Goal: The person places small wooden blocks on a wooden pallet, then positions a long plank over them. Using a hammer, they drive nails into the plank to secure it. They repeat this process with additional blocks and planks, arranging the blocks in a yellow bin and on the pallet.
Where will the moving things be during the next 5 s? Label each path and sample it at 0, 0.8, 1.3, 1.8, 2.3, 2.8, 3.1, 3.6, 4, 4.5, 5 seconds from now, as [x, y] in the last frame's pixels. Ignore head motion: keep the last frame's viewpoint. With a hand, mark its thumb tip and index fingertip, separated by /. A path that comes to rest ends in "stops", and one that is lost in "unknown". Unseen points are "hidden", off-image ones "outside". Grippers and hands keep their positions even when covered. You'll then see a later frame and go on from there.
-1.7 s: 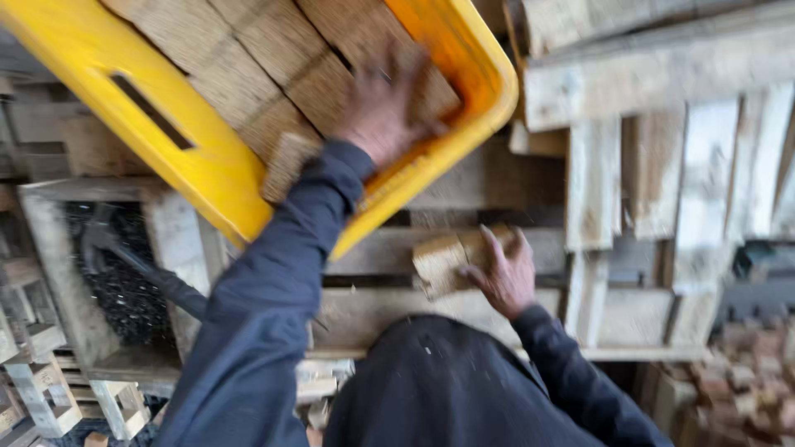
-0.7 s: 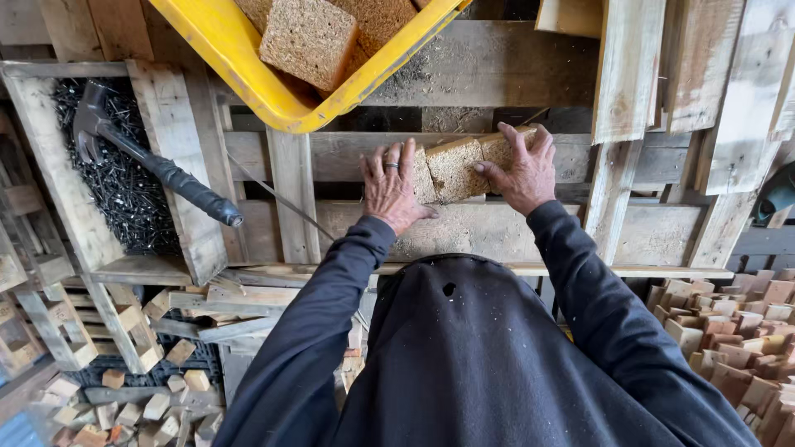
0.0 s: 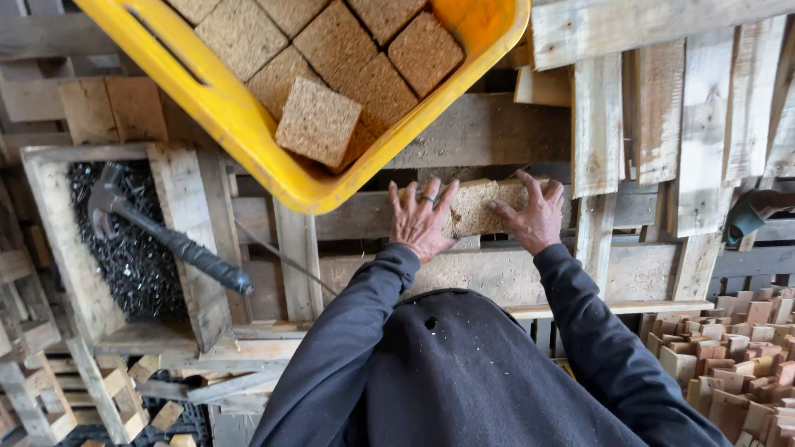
pressed wood block: [318, 122] [318, 122] [323, 56] [295, 269] [430, 230] [412, 237] [381, 232] stops
pressed wood block: [429, 209] [426, 166] stops
pressed wood block: [476, 207] [477, 140] stops
pressed wood block: [527, 205] [525, 137] stops
pressed wood block: hidden hidden hidden [331, 131] [331, 131] [331, 131] [331, 131] [333, 130] [337, 131] [351, 129] [343, 132]
left hand: [456, 246]/[455, 178] [482, 197]/[464, 132] [348, 88]/[280, 9] [301, 309]/[243, 205] [432, 245]/[419, 207] [411, 245]/[399, 217] [344, 240]/[322, 222] [292, 70]/[309, 100] [300, 70]/[309, 92] [340, 113]/[336, 118] [343, 128]/[320, 118]
right hand: [482, 201]/[517, 164] [495, 129]/[506, 89] [366, 71]/[347, 40] [373, 107]/[349, 67] [406, 110]/[380, 75] [409, 108]/[354, 78] [373, 121]/[364, 112] [325, 96]/[343, 113] [320, 64]/[331, 95] [333, 85]/[338, 103] [330, 84]/[333, 101]

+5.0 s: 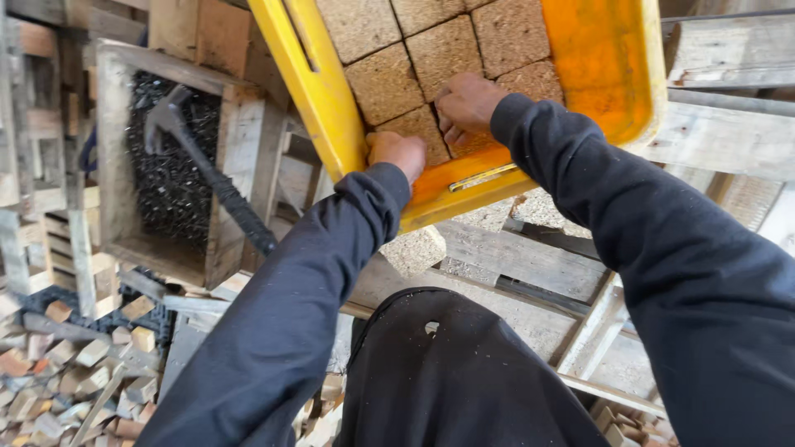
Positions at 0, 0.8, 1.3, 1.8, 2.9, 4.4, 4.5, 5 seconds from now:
pressed wood block: [414, 139] [478, 50] [516, 41] [693, 240] [608, 221] [609, 226] [611, 225] [619, 223]
pressed wood block: [472, 124] [472, 124] [472, 124] [472, 122] [547, 238] [559, 209] stops
pressed wood block: [532, 86] [532, 86] [532, 86] [532, 86] [532, 86] [520, 140] [535, 322] [492, 213]
left hand: [416, 138]/[396, 119] outside [441, 116]/[440, 114] [452, 153]/[506, 131] [527, 270]/[566, 200] [520, 244]/[499, 99] [520, 365]/[509, 231] [502, 210]/[457, 183]
right hand: [428, 103]/[422, 117] outside [490, 99]/[497, 2] [642, 290]/[765, 237] [585, 245]/[655, 190] [580, 240]/[653, 198] [580, 240]/[652, 198] [586, 237]/[658, 193]

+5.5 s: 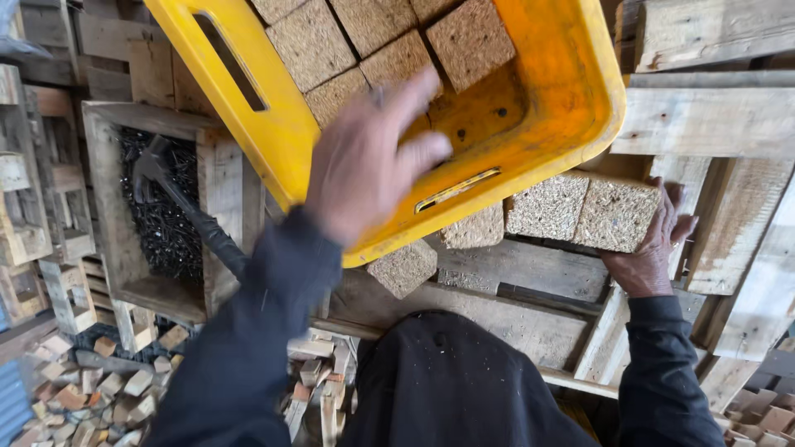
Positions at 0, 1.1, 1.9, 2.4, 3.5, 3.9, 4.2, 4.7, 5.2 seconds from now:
pressed wood block: [617, 215] [616, 213] [596, 233] stops
pressed wood block: [471, 43] [483, 57] [550, 378] [539, 368] [583, 408] outside [587, 387] [595, 383] [646, 437]
pressed wood block: [397, 65] [397, 62] [482, 335] [493, 337] [491, 343] stops
left hand: [437, 159]/[421, 94] [444, 90]/[441, 10] [506, 390]/[542, 331] [469, 372]/[493, 301] [527, 336]/[561, 342] [561, 425]/[614, 361] [586, 354]/[581, 327] [567, 340]/[549, 330] outside/[620, 436]
right hand: [587, 230]/[656, 178] [587, 234]/[654, 177] [585, 392]/[613, 376] [505, 381]/[561, 355] outside outside/[563, 436] [559, 436]/[575, 409] [589, 422]/[615, 392] [655, 431]/[631, 384]

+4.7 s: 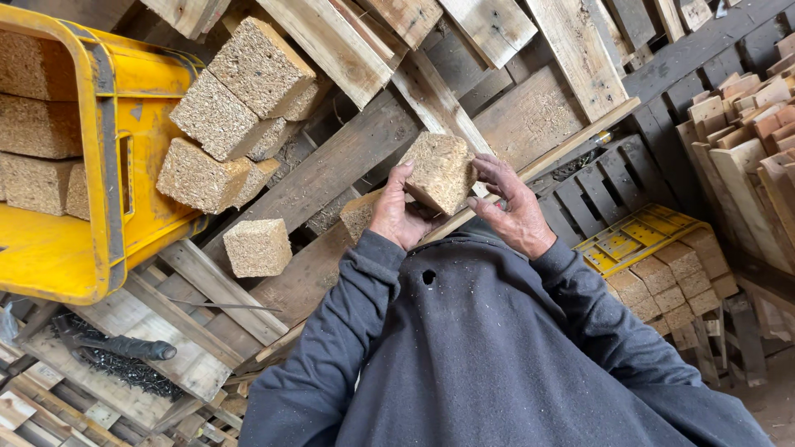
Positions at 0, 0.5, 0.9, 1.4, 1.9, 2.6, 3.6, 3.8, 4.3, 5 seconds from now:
pressed wood block: [439, 171] [493, 169] [501, 167] [501, 172] [530, 147] [536, 157] [534, 187] [538, 190] [533, 190] [528, 153]
left hand: [406, 163]/[423, 168] [498, 238]/[477, 191] [499, 234]/[485, 189] [468, 215]/[459, 163] [503, 171]/[502, 129] [516, 159]/[526, 118] [501, 221]/[518, 169] [508, 232]/[540, 192] [515, 232]/[539, 173] [526, 171]/[526, 124]
right hand: [471, 204]/[474, 160] [530, 154]/[498, 139] [538, 158]/[516, 135] [510, 209]/[545, 170] [528, 182]/[564, 156] [511, 190]/[515, 192] [528, 191]/[518, 180] [506, 206]/[509, 196] [507, 203]/[511, 191] [496, 184]/[487, 191]

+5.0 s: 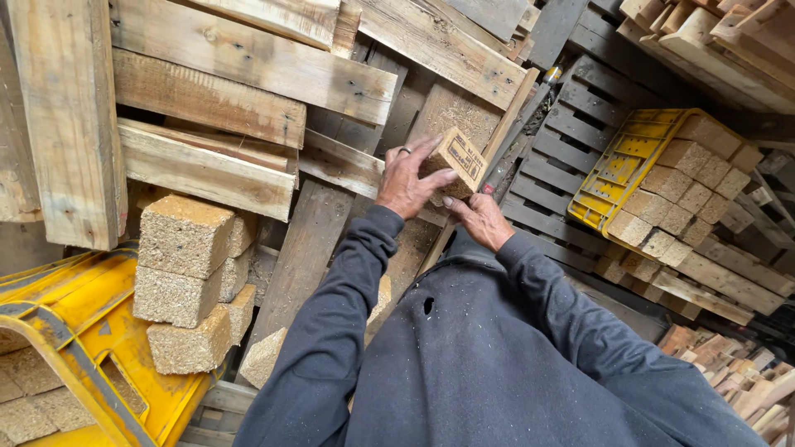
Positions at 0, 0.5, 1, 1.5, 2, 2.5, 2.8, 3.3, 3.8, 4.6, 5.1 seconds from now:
pressed wood block: [453, 163] [462, 149] [453, 159] [465, 160] [472, 114] stops
pressed wood block: [380, 296] [380, 296] [380, 296] [380, 296] [380, 296] [380, 296] [354, 280] [362, 285] [319, 319] [360, 287] [392, 232]
left hand: [462, 176]/[442, 132] [469, 187]/[471, 102] [444, 211]/[501, 155] [450, 180]/[437, 135] [453, 199]/[438, 157] [352, 301]/[326, 291] [336, 288]/[328, 266] [382, 298]/[350, 259] [358, 322]/[303, 303] [361, 278]/[342, 282] [405, 233]/[367, 203]
right hand: [444, 197]/[441, 204] [458, 220]/[454, 227] [465, 219]/[460, 221] [463, 192]/[503, 142] [478, 222]/[484, 200] [391, 262]/[376, 231] [375, 280]/[379, 288] [412, 287]/[412, 267] [382, 358]/[365, 343] [475, 299]/[467, 283] [503, 299]/[498, 285]

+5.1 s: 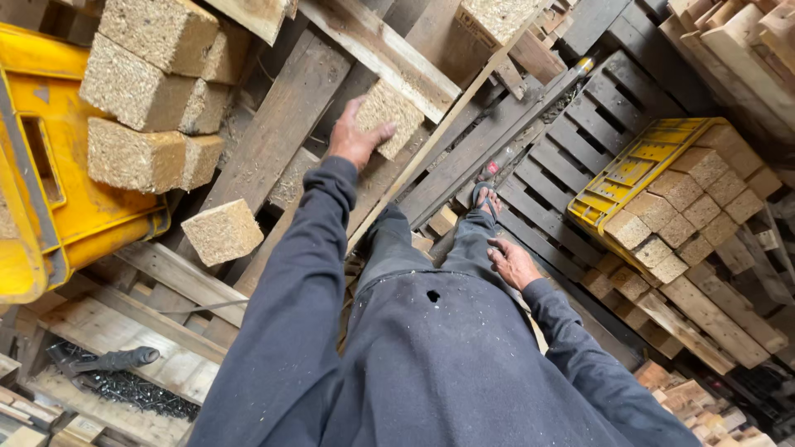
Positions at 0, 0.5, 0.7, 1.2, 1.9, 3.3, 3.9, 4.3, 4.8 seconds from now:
pressed wood block: [222, 232] [222, 232] [222, 232] [222, 232] [222, 232] [316, 189] [335, 196] [347, 175] [362, 173]
pressed wood block: [386, 119] [398, 137] [402, 138] [387, 143] [395, 119] stops
left hand: [400, 129]/[369, 95] [410, 150]/[363, 123] [411, 179]/[376, 136] [404, 132]/[398, 119] [359, 129]/[344, 103] [325, 215]/[280, 174] [340, 229]/[326, 197] [337, 206]/[316, 187] [357, 219]/[338, 200]
right hand: [485, 247]/[482, 237] [461, 197]/[466, 178] [422, 162]/[442, 135] [396, 170]/[389, 180] [402, 142]/[381, 150] [379, 196]/[371, 189] [360, 218]/[362, 201] [363, 180]/[366, 153] [379, 175]/[370, 136]

